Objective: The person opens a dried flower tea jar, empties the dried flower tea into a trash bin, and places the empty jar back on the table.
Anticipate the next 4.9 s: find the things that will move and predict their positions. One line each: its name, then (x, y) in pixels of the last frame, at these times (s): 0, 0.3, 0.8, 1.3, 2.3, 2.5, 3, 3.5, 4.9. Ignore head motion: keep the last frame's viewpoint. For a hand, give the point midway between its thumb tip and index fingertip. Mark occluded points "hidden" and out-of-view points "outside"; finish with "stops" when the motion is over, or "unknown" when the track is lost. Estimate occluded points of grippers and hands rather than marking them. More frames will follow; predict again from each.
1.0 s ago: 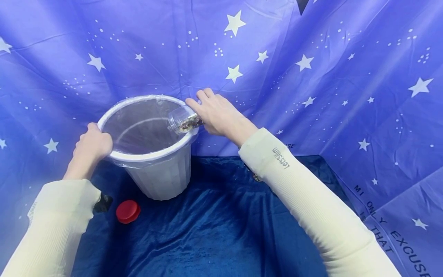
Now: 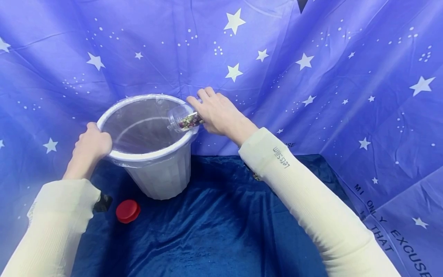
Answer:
open clear plastic jar: (188, 118) (186, 117) (183, 117) (182, 118) (185, 116) (183, 115) (179, 116) stops
right hand: (202, 110) (200, 109) (196, 108) (194, 110) (200, 105) (199, 102) (193, 103) (190, 105) (186, 107)

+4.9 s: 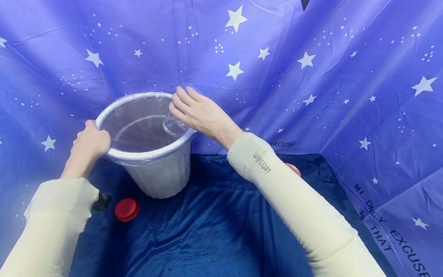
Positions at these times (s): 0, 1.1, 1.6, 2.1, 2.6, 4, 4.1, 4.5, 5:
open clear plastic jar: (179, 116) (192, 107) (208, 100) (223, 95) (231, 97) (239, 137) (239, 140) (237, 152) (236, 164)
right hand: (186, 105) (206, 102) (222, 99) (235, 100) (240, 102) (243, 138) (243, 141) (243, 152) (242, 164)

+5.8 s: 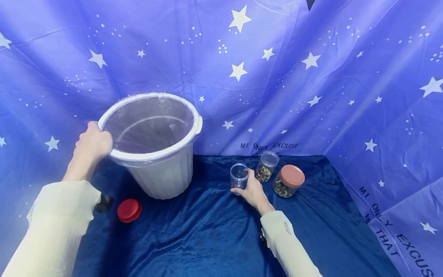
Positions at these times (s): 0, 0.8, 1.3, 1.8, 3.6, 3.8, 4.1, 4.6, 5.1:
right hand: (245, 179) (246, 182) (246, 183) (246, 184) (256, 186) (257, 185) (261, 183) (261, 182) (264, 178)

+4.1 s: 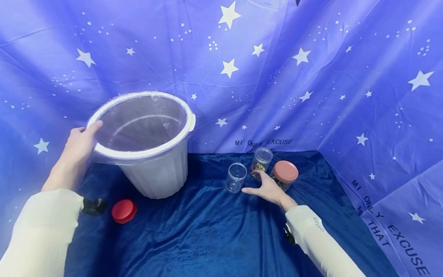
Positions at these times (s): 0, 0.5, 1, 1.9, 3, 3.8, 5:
left hand: (105, 128) (87, 117) (90, 107) (163, 121) (225, 170) (224, 184) (223, 189)
right hand: (255, 179) (255, 179) (258, 174) (262, 168) (265, 167) (275, 158) (267, 158)

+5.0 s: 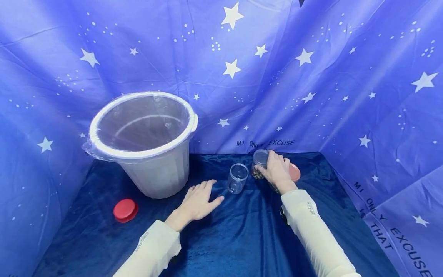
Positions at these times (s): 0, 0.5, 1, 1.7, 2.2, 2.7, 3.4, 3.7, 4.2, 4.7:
flower tea jar with clear lid: (260, 164) (259, 166) (255, 167) (258, 163) (256, 163) (248, 164) (244, 170) (239, 176) (234, 181) (232, 187)
left hand: (225, 190) (225, 192) (224, 192) (220, 186) (218, 180) (220, 172) (226, 170) (229, 172) (233, 177) (230, 179)
right hand: (269, 159) (266, 160) (261, 163) (261, 159) (258, 157) (249, 159) (245, 166) (239, 173) (233, 177) (233, 178)

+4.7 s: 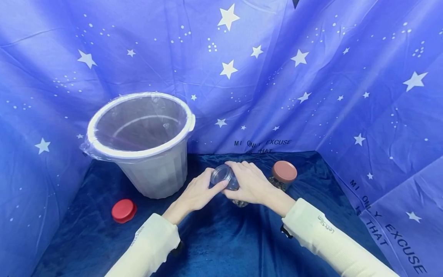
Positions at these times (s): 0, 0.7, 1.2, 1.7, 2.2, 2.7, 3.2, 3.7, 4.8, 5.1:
flower tea jar with clear lid: (230, 185) (227, 198) (228, 203) (225, 200) (222, 201) (222, 200) (224, 197) (226, 202) (223, 199) (223, 197)
left hand: (228, 178) (221, 187) (230, 195) (223, 191) (217, 193) (216, 188) (224, 188) (227, 200) (221, 191) (221, 188)
right hand: (230, 177) (229, 203) (232, 210) (225, 208) (223, 209) (223, 207) (227, 205) (227, 209) (225, 208) (225, 205)

